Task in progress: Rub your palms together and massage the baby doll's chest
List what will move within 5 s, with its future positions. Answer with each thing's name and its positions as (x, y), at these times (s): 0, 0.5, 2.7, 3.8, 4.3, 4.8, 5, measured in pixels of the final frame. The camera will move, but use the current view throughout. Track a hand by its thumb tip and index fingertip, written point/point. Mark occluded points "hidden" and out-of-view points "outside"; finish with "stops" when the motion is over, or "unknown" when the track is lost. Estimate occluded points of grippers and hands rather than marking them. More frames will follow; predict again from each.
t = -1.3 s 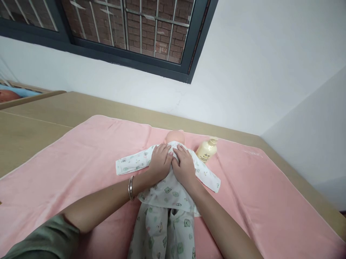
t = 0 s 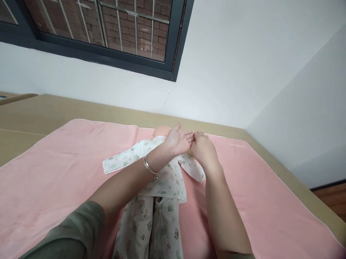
left hand: (181, 123)/(193, 130) (163, 129)/(178, 137) (105, 249)/(129, 167) (153, 145)/(158, 141) (154, 147)/(156, 140) (157, 151)/(157, 143) (157, 150)/(158, 144)
right hand: (197, 140)/(190, 138) (195, 138)/(196, 130) unknown

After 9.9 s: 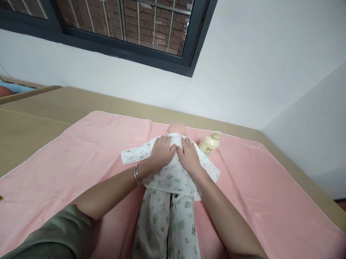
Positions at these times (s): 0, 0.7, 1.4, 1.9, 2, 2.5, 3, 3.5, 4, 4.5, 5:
left hand: (172, 143)/(172, 140) (174, 146)/(171, 139) (173, 144)/(171, 140) (172, 142)/(171, 140) (173, 143)/(171, 139) (173, 143)/(172, 139) (174, 143)/(173, 138) (173, 142)/(173, 139) (172, 143)/(172, 139) (173, 142)/(172, 138) (196, 122)/(204, 127)
right hand: (177, 145)/(181, 138) (180, 143)/(181, 137) (178, 147)/(180, 141) (176, 149)/(178, 142) (177, 148)/(177, 141) (179, 147)/(181, 141) (180, 145)/(181, 138) (180, 146)/(179, 137) (179, 146)/(177, 138) (187, 140)/(185, 131) (224, 130)/(217, 126)

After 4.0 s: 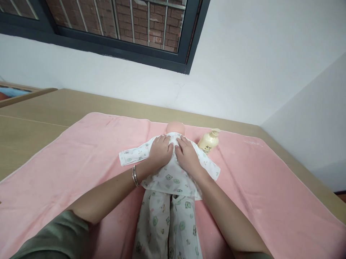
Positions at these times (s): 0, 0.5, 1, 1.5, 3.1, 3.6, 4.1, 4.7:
left hand: (170, 142)/(171, 138) (171, 141)/(171, 137) (194, 120)/(202, 125) (199, 120)/(207, 126) (215, 173)/(204, 138) (190, 180)/(191, 148) outside/(225, 182) (169, 136)/(172, 132)
right hand: (178, 144)/(176, 137) (185, 139)/(183, 130) (223, 127)/(216, 124) (212, 137)/(213, 127) (203, 177)/(211, 136) unknown

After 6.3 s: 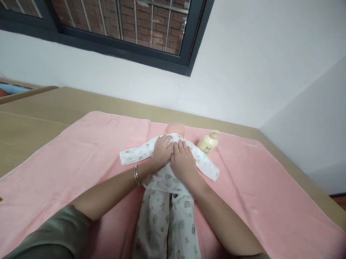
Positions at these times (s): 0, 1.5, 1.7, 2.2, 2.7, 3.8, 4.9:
left hand: (171, 141)/(174, 138) (172, 145)/(169, 138) (174, 150)/(170, 138) (171, 145)/(169, 138) (173, 149)/(172, 139) (167, 141)/(169, 139) (169, 142)/(170, 140)
right hand: (172, 152)/(174, 141) (178, 147)/(178, 140) (180, 143)/(179, 138) (178, 147)/(179, 138) (180, 144)/(181, 137) (173, 152)/(176, 140) (176, 150)/(176, 141)

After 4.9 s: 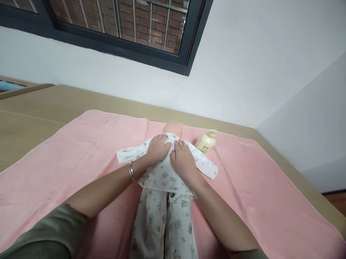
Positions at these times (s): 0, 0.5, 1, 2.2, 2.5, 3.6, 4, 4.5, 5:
left hand: (168, 141)/(169, 139) (169, 145)/(170, 138) (172, 148)/(171, 139) (170, 143)/(169, 138) (170, 143)/(169, 138) (171, 144)/(171, 140) (172, 147)/(171, 139) (170, 142)/(170, 139) (169, 142)/(170, 138)
right hand: (174, 149)/(175, 140) (177, 145)/(179, 138) (178, 142)/(177, 140) (176, 145)/(178, 137) (176, 145)/(178, 137) (177, 144)/(177, 138) (177, 142)/(175, 139) (175, 144)/(174, 140) (178, 140)/(176, 134)

